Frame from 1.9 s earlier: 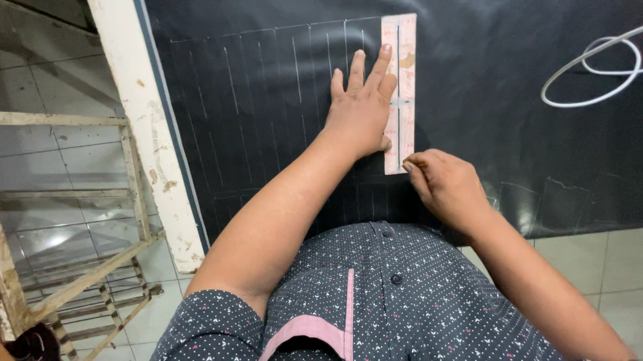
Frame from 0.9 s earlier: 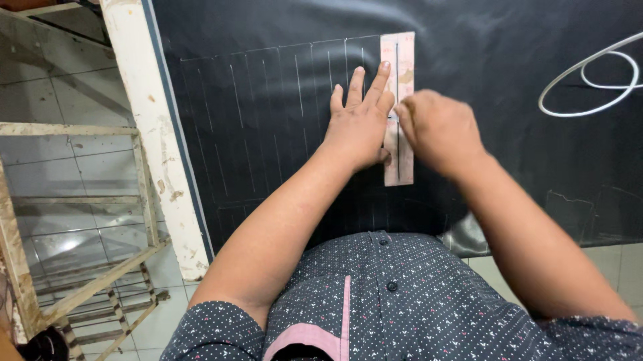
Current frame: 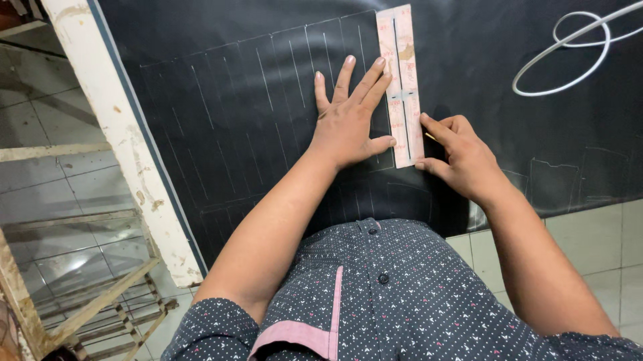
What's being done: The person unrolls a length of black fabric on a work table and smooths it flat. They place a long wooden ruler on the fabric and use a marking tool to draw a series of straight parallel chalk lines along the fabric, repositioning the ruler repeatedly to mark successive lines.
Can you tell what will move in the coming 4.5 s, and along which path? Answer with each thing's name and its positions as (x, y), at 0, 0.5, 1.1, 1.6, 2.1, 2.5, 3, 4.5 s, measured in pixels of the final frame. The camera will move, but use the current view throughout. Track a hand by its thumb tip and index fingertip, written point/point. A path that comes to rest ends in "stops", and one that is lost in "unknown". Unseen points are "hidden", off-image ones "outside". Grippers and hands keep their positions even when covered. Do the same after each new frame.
thin gold marking pen: (433, 137) (432, 137) (432, 138) (439, 66) outside outside (425, 42) (422, 125)
left hand: (390, 146)/(387, 74) (390, 146)/(391, 79) (393, 148)/(393, 78) (392, 152)/(403, 88) (396, 152)/(404, 87) (396, 153)/(404, 86) (394, 151)/(405, 86) (396, 148)/(398, 94)
right hand: (419, 166)/(421, 115) (418, 166)/(420, 114) (419, 166)/(421, 114) (444, 73)/(440, 75) outside outside (428, 48)/(433, 45) (419, 130)/(424, 124)

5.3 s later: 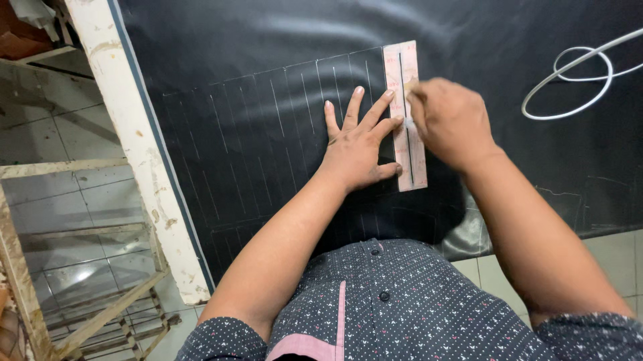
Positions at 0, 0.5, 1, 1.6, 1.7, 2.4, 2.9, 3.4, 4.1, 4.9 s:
pink slotted rectangular template: (407, 118) (407, 118) (407, 118) (407, 118) (407, 118) (442, 113) (439, 110) stops
thin gold marking pen: (413, 91) (494, 169) (533, 200) (537, 189) (537, 189) (494, 167) (465, 163) (466, 163) (470, 106) (446, 26)
left hand: (396, 173)/(398, 124) (399, 153)/(393, 103) (399, 149)/(390, 93) (391, 149)/(383, 94) (391, 149)/(383, 95) (417, 157)/(418, 97) (418, 156)/(419, 98) (419, 160)/(422, 100) (420, 161)/(421, 100) (421, 153)/(429, 95)
right hand: (413, 98)/(415, 94) (488, 171)/(494, 159) (521, 202)/(533, 192) (527, 191)/(535, 192) (527, 190)/(536, 191) (480, 181)/(488, 155) (451, 183)/(453, 141) (450, 182)/(453, 142) (476, 114)/(469, 106) (452, 22)/(453, 23)

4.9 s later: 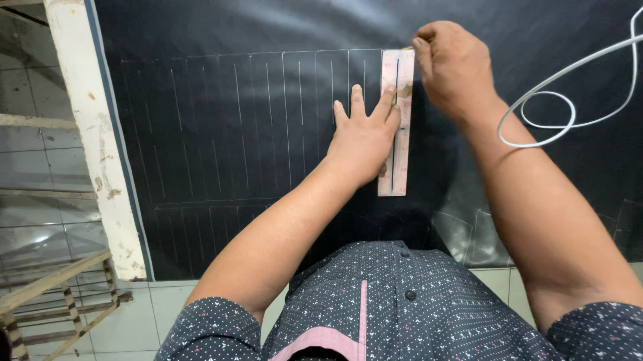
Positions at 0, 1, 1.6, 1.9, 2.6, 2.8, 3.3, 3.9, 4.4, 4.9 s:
pink slotted rectangular template: (396, 124) (396, 124) (396, 124) (396, 124) (396, 124) (396, 124) (425, 123) stops
thin gold marking pen: (415, 45) (419, 202) (411, 196) (408, 135) (404, 98) (412, 126) (455, 176) (448, 182) (448, 183) (449, 128)
left hand: (379, 164)/(393, 109) (377, 171)/(401, 118) (381, 169)/(390, 113) (379, 170)/(389, 114) (377, 172)/(386, 118) (376, 173)/(386, 116) (400, 177)/(412, 110) (401, 177)/(414, 114) (404, 183)/(420, 130) (404, 181)/(417, 131)
right hand: (420, 43)/(422, 43) (417, 208)/(417, 202) (406, 200)/(408, 194) (402, 143)/(408, 138) (399, 107)/(408, 106) (414, 129)/(418, 128) (432, 194)/(445, 154) (428, 199)/(435, 162) (428, 199)/(434, 161) (454, 138)/(451, 128)

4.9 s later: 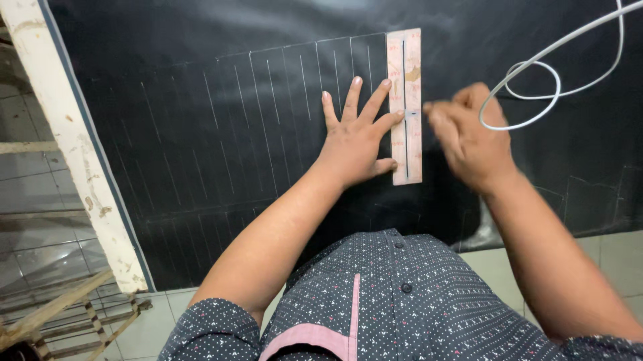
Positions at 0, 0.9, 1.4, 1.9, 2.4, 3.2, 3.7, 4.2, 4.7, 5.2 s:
pink slotted rectangular template: (406, 109) (406, 109) (406, 109) (406, 109) (406, 109) (406, 109) (406, 109) (413, 112) (437, 109) (437, 108)
thin gold marking pen: (430, 110) (413, 27) (426, 71) (441, 190) (414, 192) (430, 86) (414, 77) (461, 145) (462, 165) (459, 166)
left hand: (391, 169)/(400, 117) (390, 170)/(400, 116) (391, 170)/(402, 115) (390, 169)/(401, 114) (389, 169)/(398, 115) (390, 171)/(394, 120) (389, 171)/(394, 121) (394, 168)/(403, 106) (417, 165)/(420, 99) (417, 166)/(419, 99)
right hand: (436, 120)/(433, 109) (415, 28)/(415, 28) (426, 81)/(430, 78) (434, 192)/(435, 188) (414, 197)/(411, 188) (420, 89)/(421, 86) (410, 84)/(414, 81) (453, 151)/(451, 133) (442, 184)/(451, 142) (439, 184)/(449, 145)

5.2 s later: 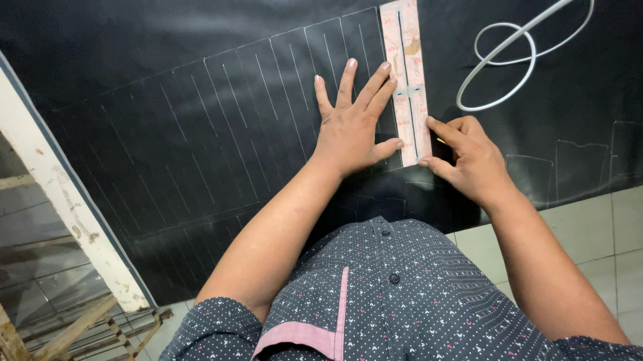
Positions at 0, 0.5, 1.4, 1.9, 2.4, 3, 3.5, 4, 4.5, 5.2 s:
thin gold marking pen: (442, 141) (441, 142) (427, 59) outside outside (452, 168) (421, 173) (430, 161) (428, 52) (433, 91)
left hand: (399, 147)/(391, 78) (400, 148)/(402, 90) (399, 151)/(402, 91) (397, 146)/(415, 79) (399, 147)/(417, 79) (399, 149)/(413, 81) (396, 148)/(408, 80) (398, 148)/(393, 87) (396, 150)/(393, 95) (395, 147)/(393, 93)
right hand: (424, 163)/(429, 121) (423, 164)/(428, 121) (430, 74)/(427, 67) outside outside (445, 168)/(444, 163) (418, 177)/(418, 170) (427, 161)/(430, 156) (419, 54)/(419, 51) (426, 90)/(427, 89)

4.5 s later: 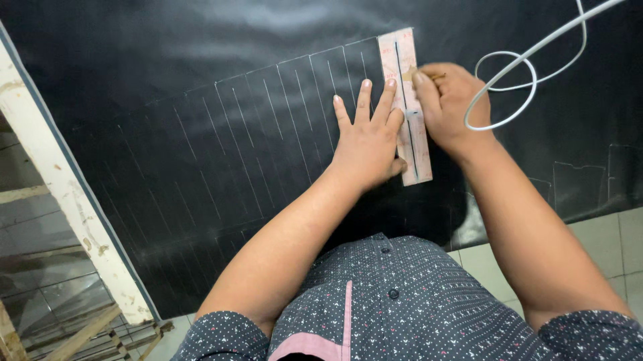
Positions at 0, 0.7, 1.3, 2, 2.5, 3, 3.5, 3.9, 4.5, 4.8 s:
pink slotted rectangular template: (407, 109) (407, 109) (407, 109) (407, 109) (407, 109) (407, 109) (430, 100) (439, 97) stops
thin gold marking pen: (428, 77) (433, 113) (538, 169) (529, 159) (572, 149) (574, 151) (470, 142) stops
left hand: (398, 168)/(395, 116) (397, 165)/(395, 114) (331, 227)/(326, 195) (329, 214)/(316, 194) (329, 213)/(310, 199) (338, 209)/(321, 195) (408, 151)/(402, 92) (426, 152)/(419, 93) stops
right hand: (419, 78)/(419, 76) (426, 112)/(427, 111) (526, 174)/(533, 165) (530, 165)/(535, 158) (562, 156)/(570, 148) (564, 155)/(572, 154) (465, 154)/(464, 126) (455, 163)/(452, 116) stops

